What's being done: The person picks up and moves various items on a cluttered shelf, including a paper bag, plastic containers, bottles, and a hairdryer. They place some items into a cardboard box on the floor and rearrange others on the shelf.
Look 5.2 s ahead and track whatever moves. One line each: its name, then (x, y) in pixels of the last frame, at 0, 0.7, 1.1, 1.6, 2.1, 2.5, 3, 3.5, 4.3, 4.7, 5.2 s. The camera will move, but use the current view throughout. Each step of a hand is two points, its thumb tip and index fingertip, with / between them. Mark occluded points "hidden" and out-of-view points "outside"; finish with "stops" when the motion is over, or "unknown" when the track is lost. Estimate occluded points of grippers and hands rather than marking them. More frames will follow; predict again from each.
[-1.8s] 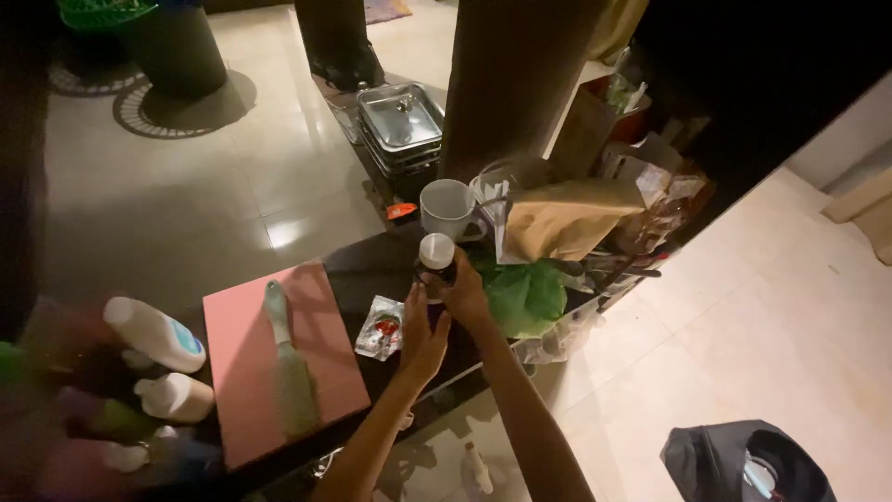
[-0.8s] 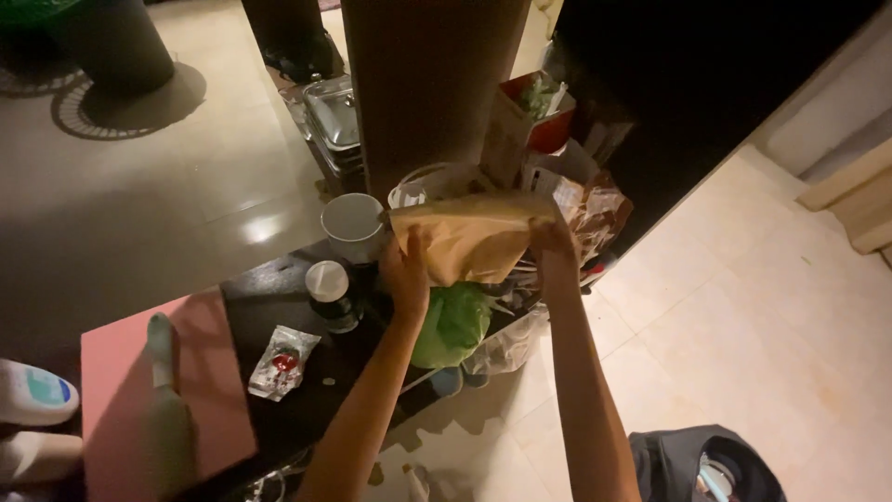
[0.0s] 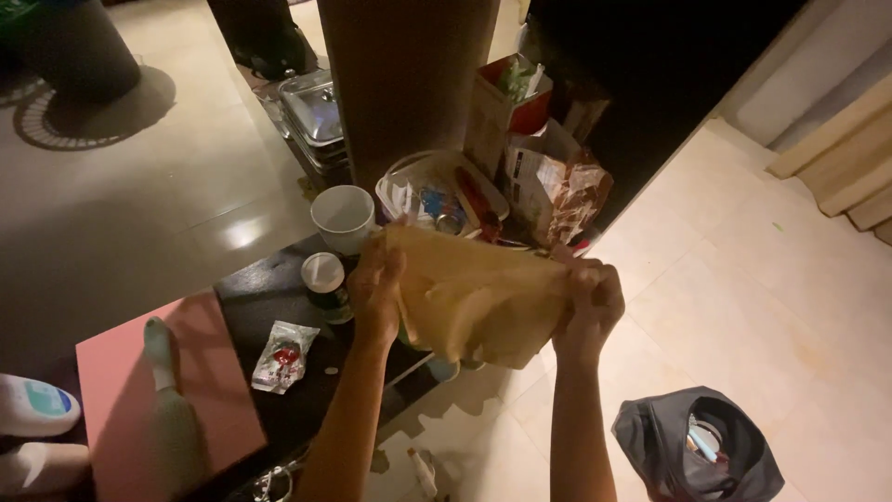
plain brown paper bag: (477, 296) (438, 354) (479, 363) (417, 346) (245, 365) (248, 372) (262, 344) stops
crumpled printed paper bag: (557, 188) (557, 188) (557, 188) (557, 188) (557, 188) (557, 188) (557, 188) (548, 178) (680, 194) (617, 341) (559, 393)
left hand: (407, 244)/(398, 219) (404, 292)/(407, 310) (459, 306)/(457, 283) (362, 278)/(366, 295) (186, 289)/(187, 280) (233, 298)/(226, 302) (231, 252)/(223, 244) (512, 167)/(501, 148) (648, 189)/(639, 143) (603, 323)/(604, 317) (546, 383)/(550, 379)
right hand: (578, 261)/(576, 283) (438, 339)/(462, 294) (487, 314)/(480, 311) (472, 330)/(459, 329) (293, 351)/(298, 355) (282, 373)/(296, 339) (349, 344)/(343, 335) (544, 187)/(603, 155) (715, 223)/(730, 206) (639, 350)/(646, 337) (569, 406)/(581, 391)

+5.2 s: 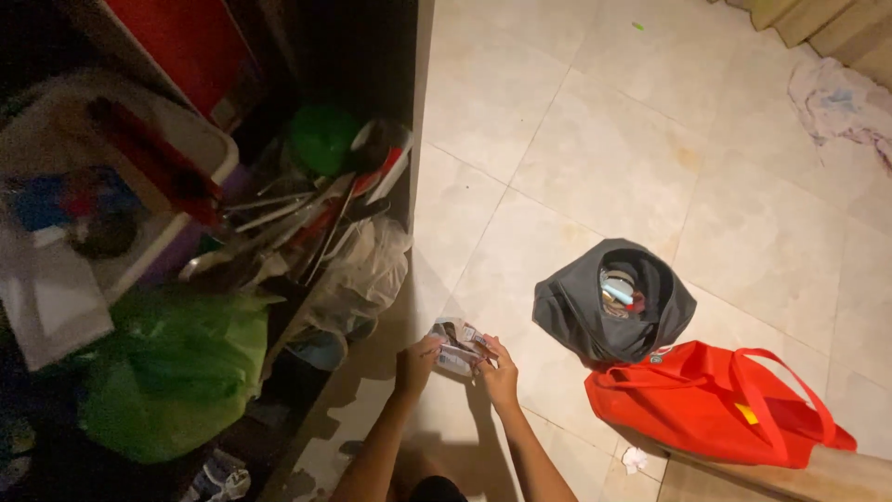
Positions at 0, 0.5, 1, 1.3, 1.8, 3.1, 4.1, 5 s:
crumpled printed paper bag: (460, 349) (462, 352) (447, 367) stops
red hair straightener: (156, 160) (156, 160) (156, 160) (156, 160) (156, 160) (156, 160) (132, 173) (73, 208)
bunch of metal utensils: (293, 223) (293, 223) (312, 232) (322, 215) (324, 206) (304, 218) hidden hidden
left hand: (440, 347)/(443, 339) (451, 360)/(440, 337) (312, 293)/(274, 261) (301, 256)/(287, 235) (301, 245)/(300, 223) (297, 292)/(251, 227) (59, 277)/outside outside
right hand: (475, 360)/(483, 337) (475, 362)/(491, 334) (348, 243)/(366, 207) (364, 195)/(359, 194) (362, 161)/(356, 149) (316, 186)/(313, 178) (122, 248)/(128, 184) (133, 277)/(123, 229)

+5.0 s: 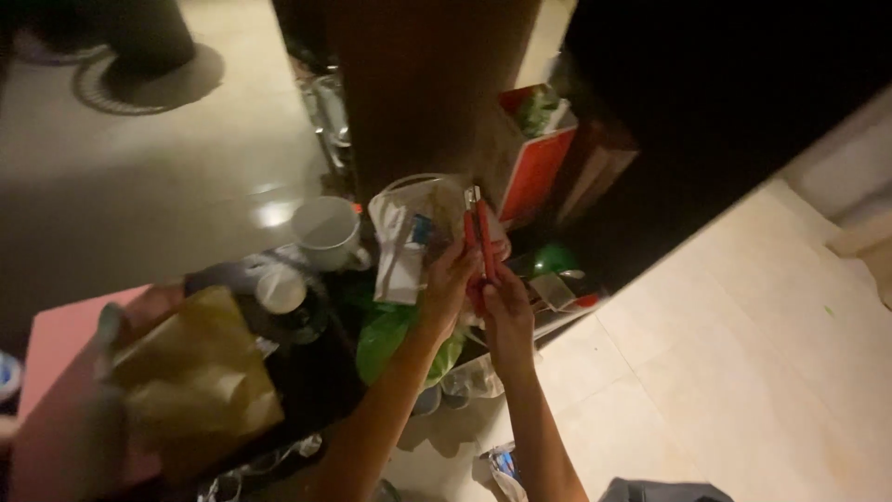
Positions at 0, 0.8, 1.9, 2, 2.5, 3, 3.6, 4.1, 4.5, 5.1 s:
red hair straightener: (478, 244) outside outside outside outside outside hidden hidden hidden hidden
wooden spoon: (448, 213) (448, 213) (448, 213) (448, 213) (448, 213) (448, 213) (448, 213) (448, 213) (448, 213) (528, 232)
left hand: (490, 248)/(482, 229) outside outside outside outside outside outside (381, 404)/(371, 367) (436, 300)/(430, 281) (483, 275)/(491, 233)
right hand: (489, 285)/(495, 265) outside outside outside outside outside outside (410, 392)/(415, 362) (477, 271)/(477, 258) (575, 269)/(581, 256)

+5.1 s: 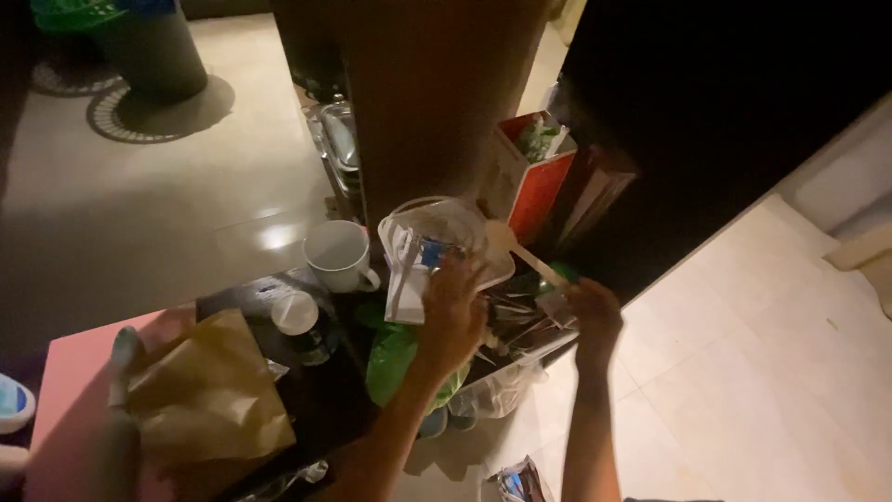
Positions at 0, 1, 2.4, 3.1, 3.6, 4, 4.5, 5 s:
wooden spoon: (527, 255) (548, 305) stops
coiled white cable: (457, 223) (457, 223) (464, 197) (503, 147) (509, 124) (414, 279) outside outside
white paper packet with plastic cutlery: (407, 276) (407, 265) (401, 245) (403, 251) (410, 271) stops
left hand: (483, 301)/(490, 259) (427, 314)/(412, 287) (463, 290)/(457, 258) (449, 276)/(453, 274) (502, 244)/(500, 229) (376, 286)/(420, 268) outside outside
right hand: (576, 292)/(582, 278) (438, 292)/(434, 264) (479, 195)/(483, 192) (535, 112)/(541, 132) (556, 91)/(542, 113) (455, 274)/(457, 275) outside outside

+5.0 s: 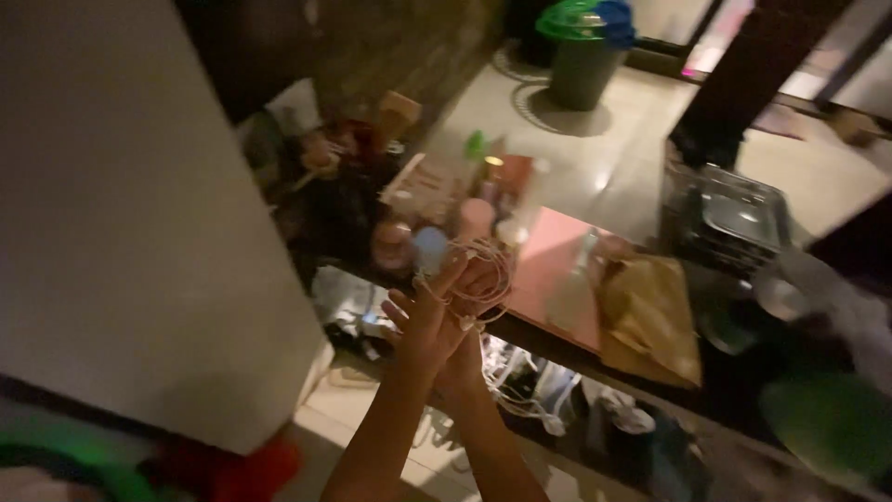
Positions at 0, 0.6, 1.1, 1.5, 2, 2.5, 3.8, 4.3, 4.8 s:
coiled white cable: (471, 279) (388, 189) (349, 110) (346, 108) (344, 136) (328, 123) hidden hidden hidden
white paper packet with plastic cutlery: (884, 329) (884, 329) (884, 329) (884, 329) (884, 329) (884, 329) (884, 329) (884, 329) (841, 337)
left hand: (440, 290)/(406, 279) (373, 194)/(370, 172) (299, 119)/(309, 110) (270, 134)/(291, 124) (272, 117)/(298, 111) (280, 115)/(306, 105) (818, 405)/(822, 394) outside (874, 386)/(838, 354)
right hand: (456, 294)/(425, 280) (422, 181)/(394, 178) (362, 118)/(348, 120) (354, 97)/(354, 99) (363, 142)/(366, 143) (336, 109)/(342, 111) outside outside outside

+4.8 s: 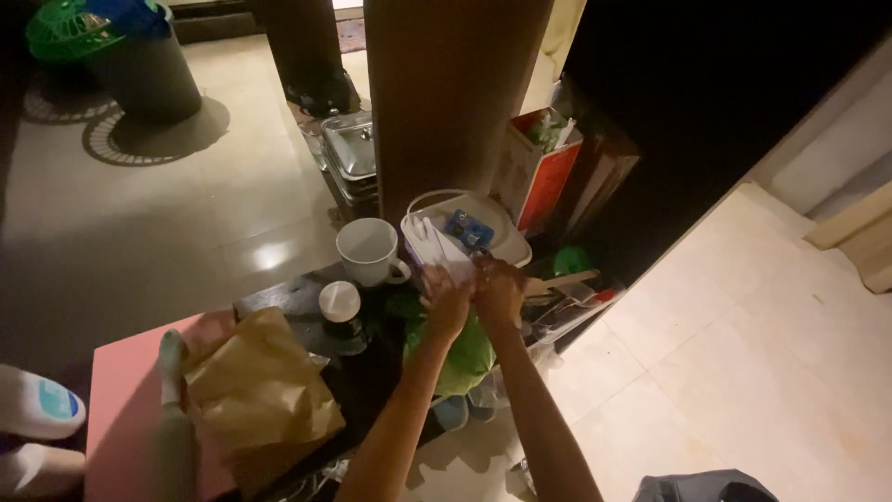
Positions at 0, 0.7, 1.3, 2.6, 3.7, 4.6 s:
dark bottle with white cap: (343, 317) (343, 317) (343, 317) (343, 317) (387, 305) (383, 311)
green plastic bag: (457, 356) (457, 356) (457, 356) (452, 315) (439, 345) (439, 345)
left hand: (469, 280)/(443, 268) (460, 284)/(462, 267) (472, 284)/(472, 265) (448, 339)/(432, 312) (399, 334)/(365, 301) (231, 425)/(221, 413)
right hand: (481, 268)/(479, 264) (509, 259)/(500, 261) (502, 257)/(503, 245) (459, 340)/(485, 311) (411, 274)/(418, 271) (297, 414)/(303, 386)

